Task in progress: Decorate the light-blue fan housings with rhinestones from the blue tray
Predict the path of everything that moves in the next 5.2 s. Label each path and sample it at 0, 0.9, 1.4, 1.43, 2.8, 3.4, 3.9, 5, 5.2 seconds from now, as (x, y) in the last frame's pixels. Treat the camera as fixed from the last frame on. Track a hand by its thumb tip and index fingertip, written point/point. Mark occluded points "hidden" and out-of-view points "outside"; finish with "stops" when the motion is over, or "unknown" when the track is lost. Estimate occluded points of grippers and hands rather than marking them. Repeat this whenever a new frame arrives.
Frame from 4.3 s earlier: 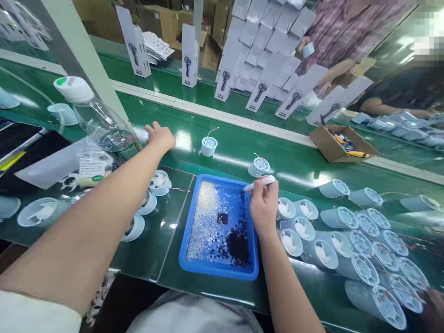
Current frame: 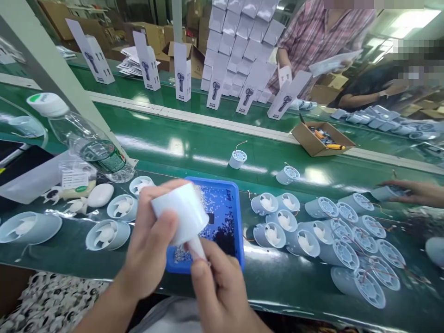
white rhinestone picker pen: (196, 250) (250, 211) (247, 210) (247, 210) (239, 207) (237, 211) (244, 212) (238, 213) (234, 211)
light-blue fan housing: (141, 186) (148, 189) (151, 190) (152, 190) (158, 205) (164, 212) (159, 209) stops
right hand: (193, 262)/(178, 257) (249, 209)/(248, 208) (244, 208)/(245, 207) (244, 208)/(245, 207) (246, 201)/(241, 204) (236, 208)/(236, 208) (241, 209)/(242, 208) (234, 213)/(235, 210) (228, 212)/(230, 209)

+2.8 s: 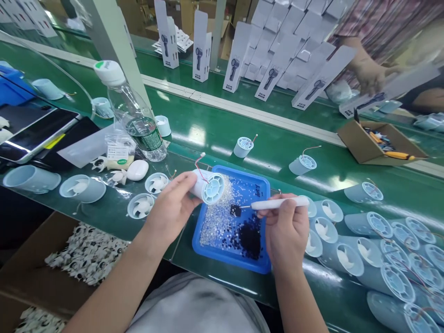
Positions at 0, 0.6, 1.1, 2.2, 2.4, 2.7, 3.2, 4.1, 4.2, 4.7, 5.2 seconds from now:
white rhinestone picker pen: (279, 203) (275, 207) (283, 209) (274, 209) (269, 206) (270, 208) (269, 211) (273, 234) (267, 229) (223, 258) (253, 202)
light-blue fan housing: (207, 186) (207, 192) (199, 189) (200, 192) (200, 193) (198, 195) (202, 198) (217, 204) (219, 204) (223, 226) (262, 163)
left hand: (197, 172)/(203, 178) (200, 179)/(201, 184) (189, 176)/(194, 178) (192, 181)/(194, 185) (192, 182)/(194, 185) (191, 184)/(193, 186) (199, 186)/(198, 195) (213, 191)/(210, 202) (216, 190)/(211, 201) (189, 182)/(183, 230) (264, 160)/(240, 150)
right hand: (290, 198)/(281, 200) (274, 203)/(273, 203) (280, 206)/(280, 204) (269, 208)/(270, 205) (262, 206)/(264, 203) (264, 207)/(265, 203) (263, 211)/(265, 204) (266, 234)/(274, 226) (266, 233)/(272, 226) (226, 274)/(206, 253) (259, 215)/(240, 205)

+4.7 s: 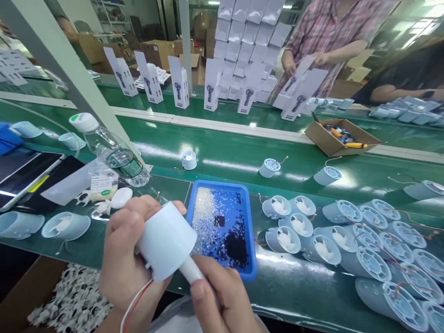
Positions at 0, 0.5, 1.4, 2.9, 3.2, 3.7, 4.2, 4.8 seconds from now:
white rhinestone picker pen: (193, 272) (223, 213) (257, 218) (248, 235) (240, 235) (201, 244) (224, 217) (264, 215)
light-blue fan housing: (166, 240) (215, 180) (241, 169) stops
light-blue fan housing: (189, 160) (189, 160) (207, 162) (195, 209) (198, 210) (178, 211) (213, 182) (205, 167)
left hand: (142, 209)/(143, 250) (220, 176)/(203, 170) (208, 170)/(207, 161) (177, 203)/(182, 204) (183, 206)/(185, 210) (168, 198)/(165, 214) (207, 170)/(201, 173) (220, 157)/(218, 145)
right hand: (193, 286)/(180, 270) (227, 225)/(214, 218) (253, 216)/(252, 214) (243, 234)/(251, 224) (240, 237)/(249, 229) (202, 250)/(202, 253) (224, 230)/(214, 224) (259, 214)/(259, 212)

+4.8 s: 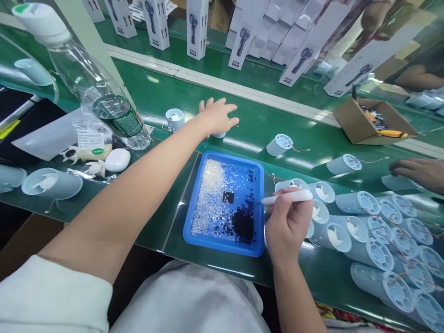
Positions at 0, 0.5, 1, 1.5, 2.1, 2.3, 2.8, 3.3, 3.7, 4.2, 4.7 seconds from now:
white rhinestone picker pen: (286, 197) (276, 196) (276, 198) (277, 196) (269, 192) (262, 190) (266, 188) (256, 192) (256, 196) (286, 215) (258, 190)
light-blue fan housing: (175, 119) (183, 133) (191, 128) (204, 112) (169, 153) (165, 157) (166, 163) (158, 162) (180, 174) (190, 185) (175, 180)
left hand: (235, 125)/(233, 110) (203, 130)/(194, 117) (199, 137)/(195, 116) (212, 117)/(211, 88) (180, 157)/(170, 128) (178, 163)/(170, 135) (179, 167)/(167, 144) (153, 150)/(156, 149) (175, 159)/(177, 168) (190, 168)/(190, 178) (168, 165)/(172, 172)
right hand: (281, 195)/(279, 193) (272, 194)/(271, 193) (274, 195)/(272, 193) (273, 194)/(272, 192) (262, 191)/(262, 188) (254, 190)/(255, 187) (257, 186)/(259, 188) (245, 193)/(250, 193) (244, 197)/(248, 192) (274, 208)/(288, 201) (253, 189)/(253, 186)

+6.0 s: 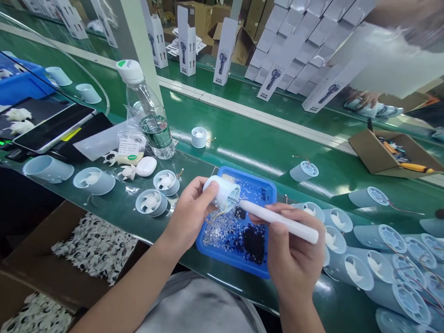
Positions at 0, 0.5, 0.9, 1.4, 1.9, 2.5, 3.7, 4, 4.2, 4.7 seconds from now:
white rhinestone picker pen: (278, 220) (253, 220) (229, 242) (284, 190) (300, 223) (292, 223) (280, 214) (275, 216) (276, 213) (264, 210)
light-blue fan housing: (222, 193) (225, 188) (247, 162) (266, 139) (266, 164) stops
light-blue fan housing: (199, 137) (199, 137) (199, 137) (199, 137) (218, 131) (272, 115) (200, 196) stops
right hand: (275, 220)/(283, 215) (247, 223)/(251, 222) (230, 252)/(206, 248) (285, 196)/(284, 188) (301, 221)/(298, 216) (289, 222)/(289, 217) (277, 213)/(277, 207) (271, 215)/(270, 210) (272, 214)/(270, 208) (262, 210)/(260, 205)

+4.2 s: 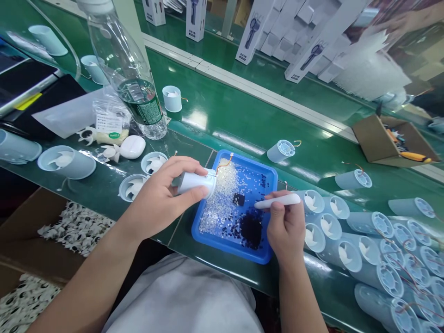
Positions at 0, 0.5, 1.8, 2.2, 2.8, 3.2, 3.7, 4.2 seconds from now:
white rhinestone picker pen: (277, 202) (265, 198) (216, 267) (273, 199) (283, 178) (278, 178) (276, 179) (280, 192)
light-blue fan housing: (198, 183) (196, 184) hidden (258, 121) (282, 122) stops
light-blue fan housing: (172, 98) (172, 98) (172, 98) (172, 98) (172, 98) (225, 110) (286, 77) (248, 146)
left hand: (205, 189)/(206, 177) (199, 179)/(185, 168) unknown
right hand: (273, 202)/(271, 196) (264, 199)/(261, 193) (214, 287)/(194, 269) (270, 198)/(271, 183) (281, 174)/(279, 174) (271, 176)/(271, 176) (271, 178)/(270, 179) (271, 192)/(274, 187)

